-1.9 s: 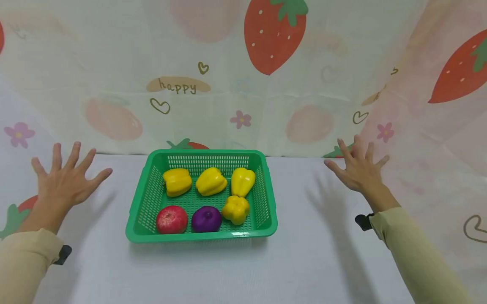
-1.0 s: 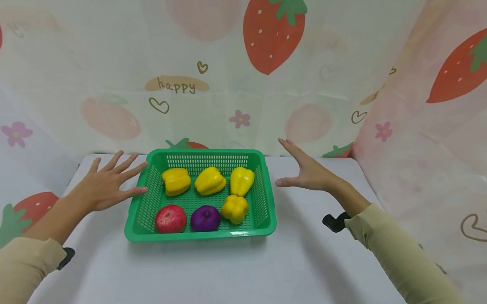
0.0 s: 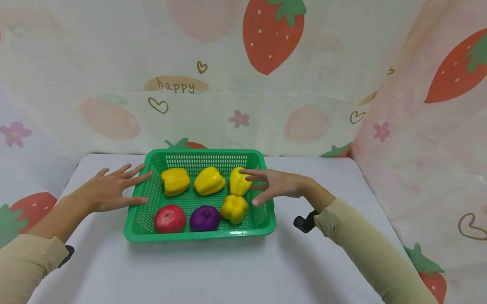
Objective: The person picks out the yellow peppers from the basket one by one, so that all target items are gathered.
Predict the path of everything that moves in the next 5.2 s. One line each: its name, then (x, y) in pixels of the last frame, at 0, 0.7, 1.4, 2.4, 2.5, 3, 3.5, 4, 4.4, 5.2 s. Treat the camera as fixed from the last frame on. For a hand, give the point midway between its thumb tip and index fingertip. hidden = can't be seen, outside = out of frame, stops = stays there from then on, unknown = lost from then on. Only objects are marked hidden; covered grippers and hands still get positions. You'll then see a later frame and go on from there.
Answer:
yellow bell pepper: (234, 209) (234, 209) (234, 209) (232, 210) (231, 207) (238, 177) (261, 152) (286, 159) (289, 164) (291, 172)
right hand: (242, 184) (231, 192) (227, 199) (225, 203) (224, 200) (234, 173) (256, 147) (281, 152) (285, 157) (289, 165)

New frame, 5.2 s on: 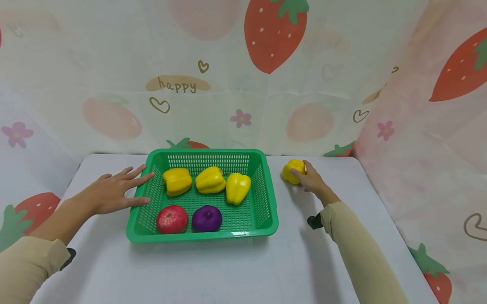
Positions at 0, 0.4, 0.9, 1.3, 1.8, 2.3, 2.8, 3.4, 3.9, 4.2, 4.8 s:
yellow bell pepper: (237, 188) (237, 188) (237, 188) (237, 188) (237, 188) (237, 188) (236, 188) (238, 183) (248, 166) (260, 154) (296, 145)
right hand: (292, 164) (293, 158) (276, 141) (253, 144) (235, 163) (233, 173) (232, 177) (233, 173) (242, 157) (254, 146) (290, 138)

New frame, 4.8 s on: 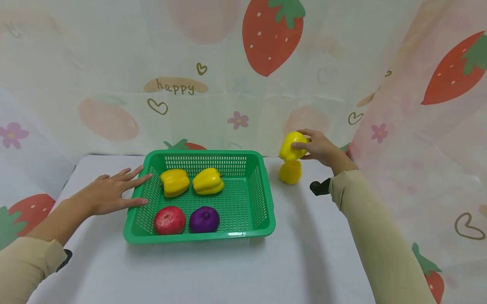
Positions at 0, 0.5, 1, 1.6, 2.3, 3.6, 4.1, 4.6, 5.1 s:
yellow bell pepper: (293, 147) (321, 158) (322, 171) (318, 179) stops
right hand: (287, 140) (313, 151) (315, 163) (314, 171) (313, 158) (236, 153) (219, 164) (209, 170) (209, 172)

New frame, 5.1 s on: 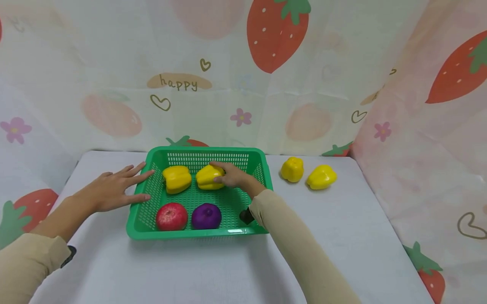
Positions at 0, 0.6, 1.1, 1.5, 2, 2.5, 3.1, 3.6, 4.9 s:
yellow bell pepper: (210, 177) (210, 178) (210, 176) (221, 167) (250, 162) (284, 163) (311, 179) (323, 190) (322, 201)
right hand: (211, 169) (212, 170) (212, 167) (222, 159) (248, 155) (281, 156) (306, 172) (318, 183) (320, 188)

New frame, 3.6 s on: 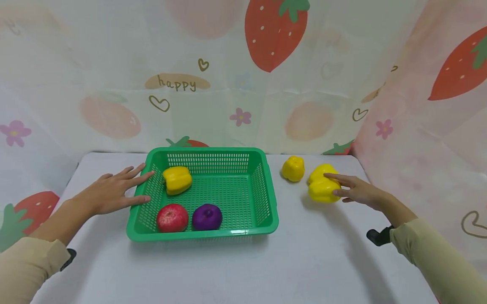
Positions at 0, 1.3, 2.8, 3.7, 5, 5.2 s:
yellow bell pepper: (324, 190) (320, 200) stops
right hand: (319, 182) (322, 187) (240, 154) (196, 164) (175, 174) (174, 174)

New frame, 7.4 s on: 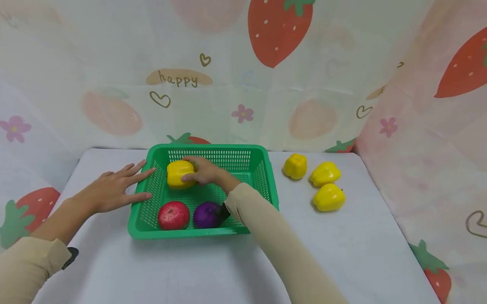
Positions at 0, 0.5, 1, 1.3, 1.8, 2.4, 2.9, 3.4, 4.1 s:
yellow bell pepper: (181, 174) (194, 159) (235, 152) (259, 152) (280, 161) (293, 174) (293, 183) (292, 187) (292, 189)
right hand: (184, 168) (196, 153) (234, 147) (257, 149) (277, 157) (289, 169) (289, 177) stops

